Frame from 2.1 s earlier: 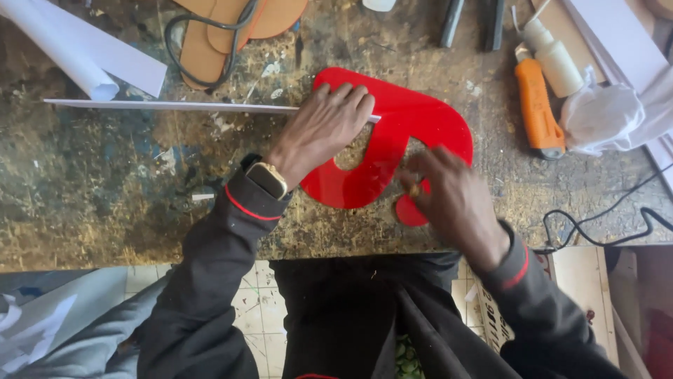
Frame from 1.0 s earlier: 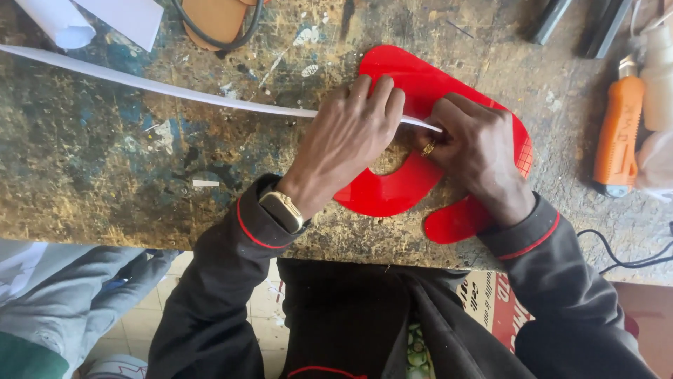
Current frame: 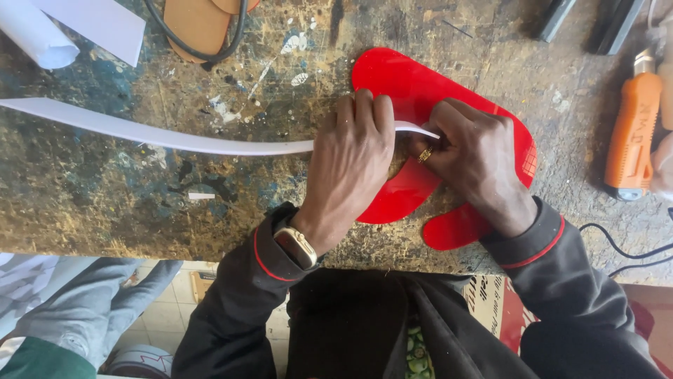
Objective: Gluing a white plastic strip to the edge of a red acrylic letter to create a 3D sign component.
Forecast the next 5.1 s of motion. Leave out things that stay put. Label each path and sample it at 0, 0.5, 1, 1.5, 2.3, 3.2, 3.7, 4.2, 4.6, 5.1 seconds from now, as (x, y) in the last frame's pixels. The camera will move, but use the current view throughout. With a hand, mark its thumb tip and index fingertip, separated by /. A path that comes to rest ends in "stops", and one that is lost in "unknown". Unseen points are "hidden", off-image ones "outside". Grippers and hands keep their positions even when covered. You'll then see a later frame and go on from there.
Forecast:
red acrylic letter g: (426, 153) (426, 153) (426, 153) (426, 153) (426, 153) (429, 163) (437, 168) stops
long white plastic strip: (223, 147) (237, 157) (292, 207) (295, 199) (295, 203) (255, 155) (271, 195) (261, 183) (254, 189) (256, 193)
left hand: (373, 126)/(376, 114) (375, 132)/(360, 121) (366, 141)/(355, 133) (369, 134)/(362, 125) (377, 122)/(369, 122) (390, 133)/(404, 113) (368, 158)/(389, 145) (374, 158)/(391, 143) (370, 159)/(391, 145) (385, 153)/(387, 160)
right hand: (417, 141)/(433, 137) (412, 138)/(431, 135) (410, 137)/(432, 133) (415, 136)/(431, 133) (416, 132)/(437, 118) (417, 194)/(439, 125) (427, 195)/(446, 127) (426, 193)/(444, 127) (444, 182)/(451, 131) outside

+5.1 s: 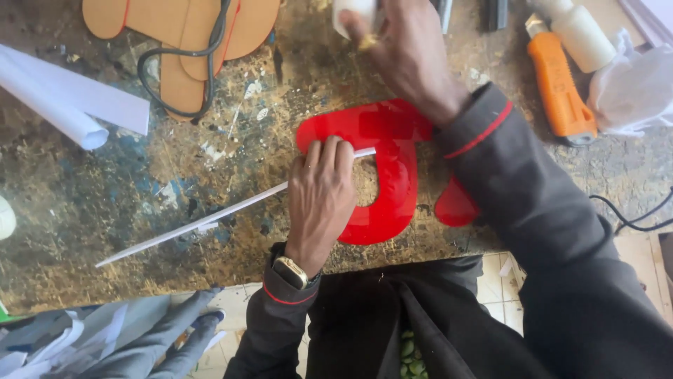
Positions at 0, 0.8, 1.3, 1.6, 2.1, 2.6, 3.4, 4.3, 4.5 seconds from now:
long white plastic strip: (238, 206) (242, 191) (245, 193) (244, 196) (243, 196) (243, 197) (244, 196) (244, 192) (243, 190)
small white glue bottle with thin nozzle: (354, 16) (432, 59) (420, 80) (418, 83) (414, 89) (419, 86) (411, 92) (408, 99) (393, 79)
left hand: (340, 154)/(344, 160) (344, 155)/(346, 153) (347, 172)/(350, 158) (346, 173)/(349, 161) (341, 169)/(348, 162) (342, 170)/(348, 162) (341, 168)/(348, 162) (345, 159)/(344, 164) (343, 160)/(343, 154)
right hand: (352, 14)/(369, 13) (407, 59)/(406, 61) (392, 80)/(392, 81) (388, 83)/(390, 85) (381, 87)/(384, 90) (387, 85)/(389, 86) (380, 91)/(380, 91) (380, 96)/(381, 93) (383, 84)/(390, 61)

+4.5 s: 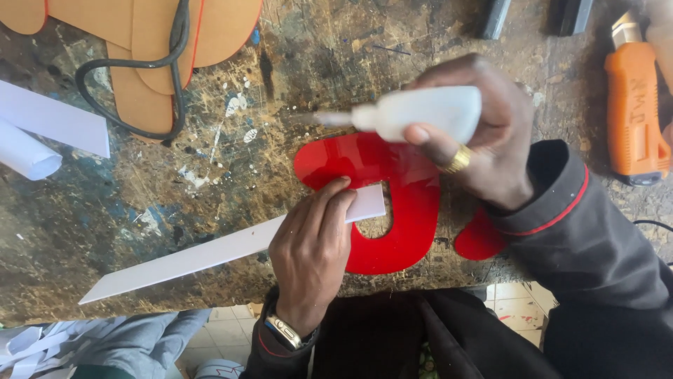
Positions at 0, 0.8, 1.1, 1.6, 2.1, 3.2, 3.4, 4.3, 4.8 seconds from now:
long white plastic strip: (234, 245) (218, 230) (222, 233) (223, 247) (222, 251) (235, 257) (235, 257) (247, 262) (238, 262)
left hand: (352, 198)/(352, 193) (355, 194)/(358, 183) (352, 188)/(358, 180) (352, 181)/(358, 177) (353, 183)/(357, 180) (347, 184)/(358, 178) (345, 185)/(357, 175) (343, 190)/(355, 189) (346, 188)/(354, 191)
right hand: (409, 130)/(419, 93) (576, 163)/(598, 92) (424, 202)/(428, 184) (390, 207)/(391, 195) (389, 204)/(390, 195) (392, 212)/(394, 196) (391, 211)/(396, 194) (384, 197)/(420, 200) (411, 182)/(418, 218)

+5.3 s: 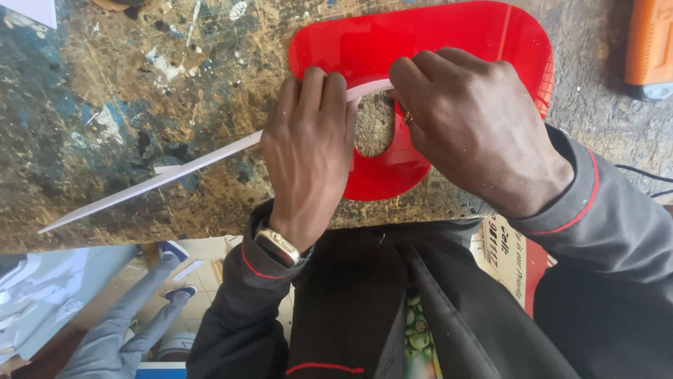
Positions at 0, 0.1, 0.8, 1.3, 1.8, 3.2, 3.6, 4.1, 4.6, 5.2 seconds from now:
long white plastic strip: (217, 155) (223, 161) (248, 173) (264, 184) (284, 186) (293, 180) (288, 184) (297, 188) (297, 189) (303, 193)
left hand: (351, 99)/(335, 94) (336, 95)/(337, 96) (333, 91)/(338, 85) (337, 93)/(344, 103) (358, 92)/(348, 100) (353, 89)/(355, 77) (337, 96)/(378, 71) (344, 89)/(377, 75) (348, 89)/(376, 72) (356, 90)/(373, 84)
right hand: (422, 79)/(432, 109) (411, 82)/(430, 106) (405, 88)/(417, 89) (414, 92)/(415, 90) (422, 92)/(417, 90) (429, 93)/(414, 89) (403, 88)/(408, 81) (416, 74)/(413, 63) (409, 84)/(400, 72) (409, 83)/(400, 71)

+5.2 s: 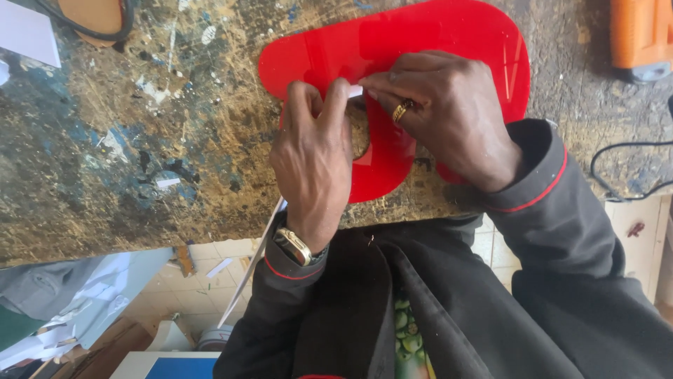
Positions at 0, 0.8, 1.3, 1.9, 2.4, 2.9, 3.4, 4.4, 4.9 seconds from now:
red acrylic letter g: (391, 105) (391, 105) (385, 102) (383, 112) (369, 107) (378, 108) (370, 107) stops
long white plastic strip: (280, 204) (275, 200) (253, 193) (195, 153) (190, 151) (169, 134) (225, 180) (240, 192) (237, 186)
left hand: (326, 101)/(337, 96) (329, 97)/(341, 93) (311, 89)/(332, 88) (325, 67)/(338, 62) (318, 64)/(331, 57) (303, 88)/(283, 77) (293, 92)/(282, 110) (289, 95)/(288, 108) (290, 93)/(288, 105)
right hand: (375, 90)/(364, 80) (400, 79)/(393, 64) (410, 148)/(420, 93) (402, 124)/(411, 108) (362, 92)/(378, 90) (354, 96)/(372, 92) (351, 95)/(370, 92) (356, 89)/(374, 94) (359, 87)/(377, 92)

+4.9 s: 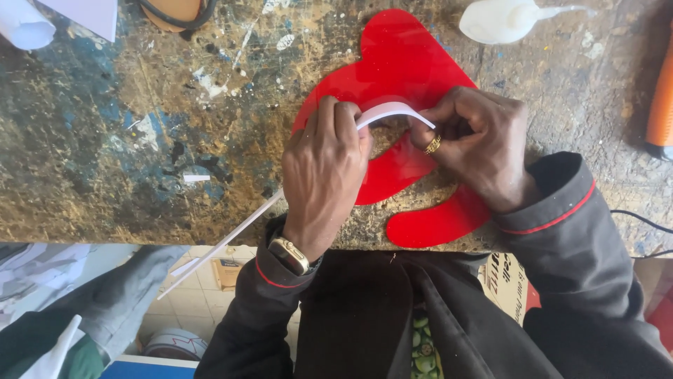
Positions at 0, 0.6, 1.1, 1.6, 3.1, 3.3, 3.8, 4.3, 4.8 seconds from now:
long white plastic strip: (280, 194) (281, 189) (273, 188) (263, 174) (267, 169) (264, 168) (264, 171) (272, 188) (280, 187)
small white glue bottle with thin nozzle: (500, 20) (500, 20) outside outside (427, 27) (425, 29) (470, 16) outside outside
right hand: (415, 118)/(433, 126) (513, 103)/(508, 75) outside outside (385, 37)/(382, 40) (383, 42)/(378, 45) (423, 27)/(420, 34) outside (482, 133)/(489, 110)

